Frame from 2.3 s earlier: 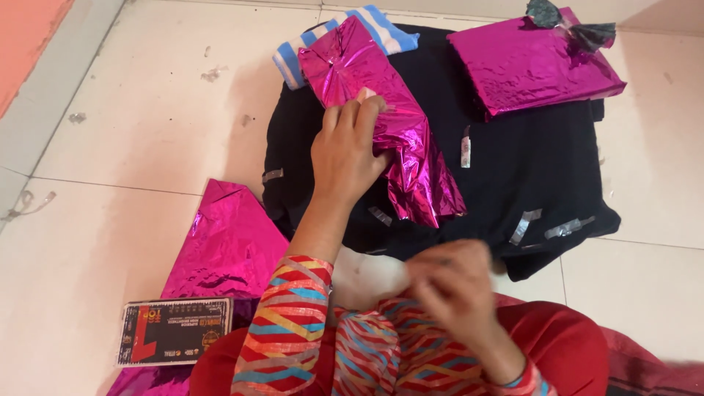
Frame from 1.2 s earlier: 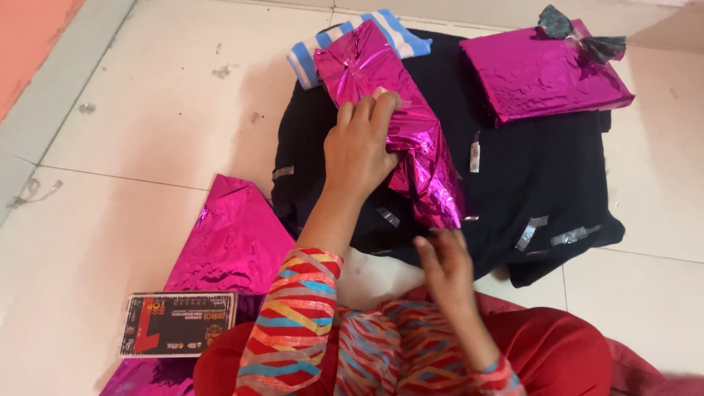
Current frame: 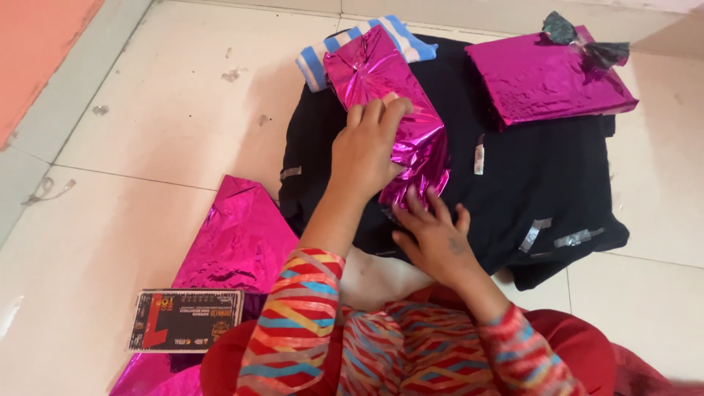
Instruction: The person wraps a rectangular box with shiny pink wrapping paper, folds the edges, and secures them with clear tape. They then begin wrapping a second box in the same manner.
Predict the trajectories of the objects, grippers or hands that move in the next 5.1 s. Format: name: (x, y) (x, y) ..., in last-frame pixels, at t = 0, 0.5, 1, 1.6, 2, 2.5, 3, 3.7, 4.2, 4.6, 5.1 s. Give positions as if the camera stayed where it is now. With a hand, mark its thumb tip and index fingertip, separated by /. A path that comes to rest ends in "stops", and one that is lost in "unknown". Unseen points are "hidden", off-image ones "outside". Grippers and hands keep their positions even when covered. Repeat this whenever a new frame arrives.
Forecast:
long box wrapped in shiny pink foil: (391, 108) (392, 106) (387, 107) (386, 100) (387, 96) (385, 89) stops
small roll of clear tape: (391, 99) (391, 100) (386, 98) (360, 125) (371, 204) (383, 182) (329, 138) (376, 175) (372, 167) (329, 117) (347, 123)
left hand: (398, 167)/(409, 107) (395, 159)/(407, 106) (395, 154)/(404, 103) (387, 157)/(357, 111) (409, 222)/(379, 212) (400, 173)/(390, 177) (382, 158)/(341, 150) (404, 189)/(392, 185) (398, 163)/(378, 169) (379, 138)/(347, 119) (378, 130)/(351, 104)
right hand: (397, 236)/(396, 209) (462, 198)/(443, 179) (432, 208)/(420, 198) (431, 149)/(435, 137) (428, 143)/(434, 139) (422, 146)/(427, 138) (411, 137)/(418, 134) (411, 130)/(420, 133) (406, 136)/(415, 133) (404, 135)/(413, 132) (397, 132)/(412, 127)

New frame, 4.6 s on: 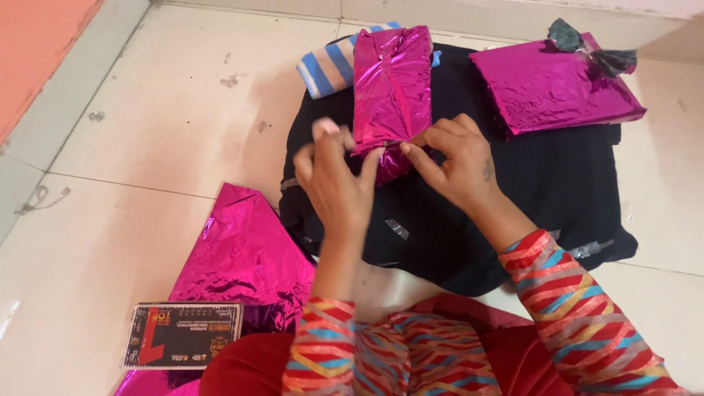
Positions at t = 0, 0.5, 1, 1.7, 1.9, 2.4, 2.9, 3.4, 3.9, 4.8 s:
long box wrapped in shiny pink foil: (393, 99) (390, 101) (392, 96) (422, 102) (419, 125) (400, 137) (402, 143) (400, 146) (407, 145) (406, 152)
small roll of clear tape: (327, 130) (346, 135) (402, 198) (361, 181) (346, 197) (375, 222) (362, 232) (348, 243) (370, 264) (388, 271)
left hand: (379, 151)/(345, 132) (377, 141)/(350, 116) (410, 196)/(407, 165) (385, 187)/(359, 168) (370, 196)/(348, 180) (394, 233)/(372, 209) (404, 246)/(383, 213) (371, 253)/(348, 225) (385, 272)/(376, 251) (409, 281)/(395, 261)
right hand: (404, 148)/(413, 144) (397, 144)/(412, 139) (404, 144)/(398, 134) (450, 158)/(451, 150) (461, 230)/(459, 224) (406, 270)/(422, 263) (427, 252)/(433, 249) (445, 258)/(454, 263) (413, 246)/(414, 263) (430, 251)/(418, 257)

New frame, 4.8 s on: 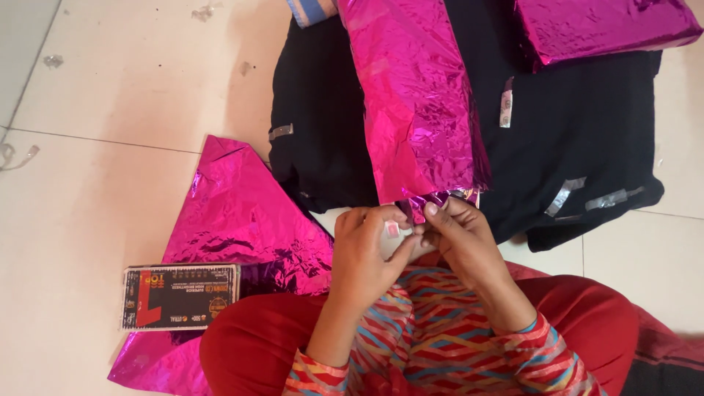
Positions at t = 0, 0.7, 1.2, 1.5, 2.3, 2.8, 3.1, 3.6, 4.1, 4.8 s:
long box wrapped in shiny pink foil: (414, 93) (421, 94) (429, 99) (429, 99) (425, 107) (417, 105) (423, 103) (413, 110) (408, 107) (403, 113)
small roll of clear tape: (392, 230) (260, 208) (341, 245) (359, 236) (380, 208) (361, 214) (366, 213) (405, 239) hidden hidden
strip of clear tape: hidden (295, 184) (387, 266) (476, 254) (543, 177) stops
left hand: (414, 241)/(399, 219) (296, 205)/(269, 203) (376, 259)/(349, 229) (393, 263)/(365, 224) (421, 220)/(383, 195) (384, 207)/(372, 200) (384, 213)/(369, 206) (459, 255)/(412, 231) (422, 212)/(394, 185) (408, 226)/(381, 195)
right hand: (437, 208)/(424, 214) (449, 202)/(449, 217) (402, 261)/(392, 237) (500, 239)/(496, 236) (459, 234)/(470, 229) (422, 213)/(436, 195) (433, 210)/(448, 214) (457, 230)/(466, 228) (458, 229)/(468, 234) (599, 200)/(613, 200)

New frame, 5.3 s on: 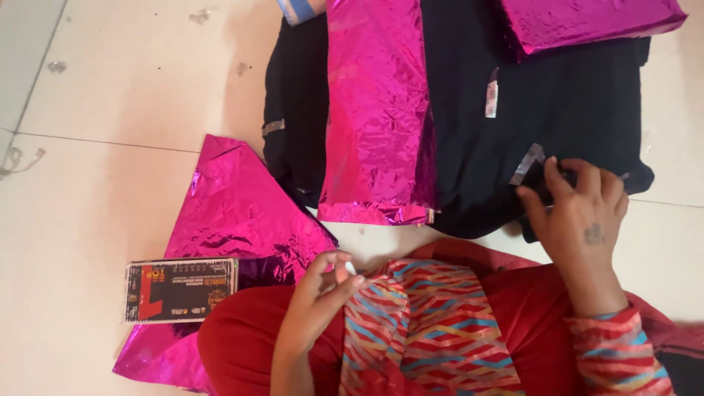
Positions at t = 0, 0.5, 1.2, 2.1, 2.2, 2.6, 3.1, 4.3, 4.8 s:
long box wrapped in shiny pink foil: (378, 101) (378, 101) (378, 101) (378, 101) (378, 101) (378, 101) (378, 101) (397, 78) (415, 99)
small roll of clear tape: (345, 271) (379, 267) (382, 274) (421, 242) (424, 232) (435, 211) stops
strip of clear tape: (552, 184) (542, 162) stops
left hand: (355, 280)/(348, 258) (383, 283)/(376, 240) (391, 292)/(387, 247) (431, 250)/(420, 227) (436, 240)/(426, 218) (445, 218)/(437, 216) (374, 265)/(359, 260) (353, 133)/(361, 105) (383, 161)/(390, 114)
right hand: (525, 191)/(550, 170) (414, 263)/(415, 240) (404, 268)/(401, 243) (450, 222)/(449, 218) (457, 211)/(458, 207) (459, 176)/(463, 172) (479, 191)/(489, 182) (381, 80)/(442, 9) (511, 128)/(466, 115)

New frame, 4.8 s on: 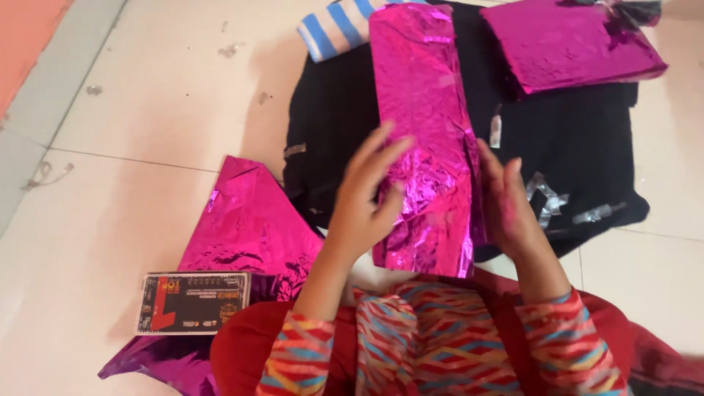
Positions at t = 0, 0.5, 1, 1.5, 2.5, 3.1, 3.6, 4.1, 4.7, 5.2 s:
long box wrapped in shiny pink foil: (424, 126) (420, 129) (434, 134) (428, 136) (415, 122) (427, 127) (413, 108) (400, 110) stops
left hand: (393, 183)/(401, 139) (428, 275)/(409, 258) (452, 291)/(445, 261) (400, 211)/(361, 178) (405, 237)/(411, 225) (368, 213)/(379, 197) (393, 207)/(414, 171) (413, 222)/(398, 176) (406, 197)/(420, 176) (384, 232)/(403, 187)
right hand: (513, 155)/(469, 141) (438, 245)/(520, 205) (500, 223)/(515, 200) (495, 218)/(512, 196) (467, 236)/(469, 211) (575, 207)/(547, 196) (484, 178)/(465, 174) (455, 195)/(442, 186) (454, 191)/(436, 182) (441, 199)/(445, 174)

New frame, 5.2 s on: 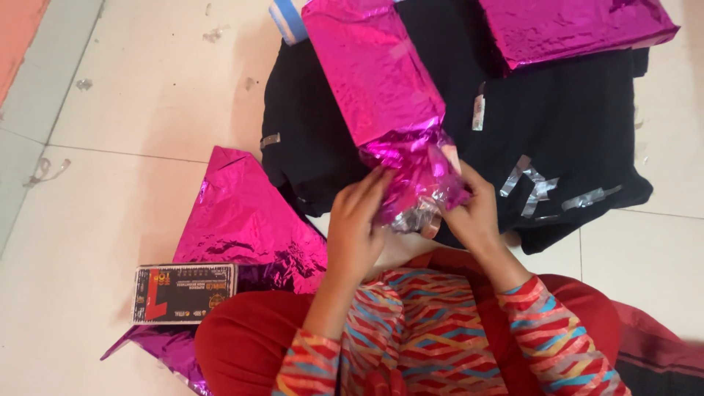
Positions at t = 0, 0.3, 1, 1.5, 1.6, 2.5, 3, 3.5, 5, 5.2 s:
long box wrapped in shiny pink foil: (383, 97) (378, 109) (399, 99) (401, 89) (403, 97) (385, 121) (376, 112) (384, 110) (389, 113) (396, 108)
left hand: (373, 222)/(389, 175) (340, 195)/(365, 187) (410, 182)/(401, 163) (439, 219)/(415, 176) (448, 237)/(408, 177) (401, 129)/(433, 98) (401, 93)/outside (428, 116)/outside (406, 72)/(421, 17) (417, 40)/(387, 1)
right hand: (432, 187)/(435, 162) (435, 204)/(435, 179) (446, 198)/(439, 186) (408, 179)/(412, 158) (419, 170)/(413, 162) (467, 239)/(438, 186) (367, 157)/(395, 5) (367, 98)/(359, 53) (388, 88)/(383, 67) (374, 100)/(403, 3)

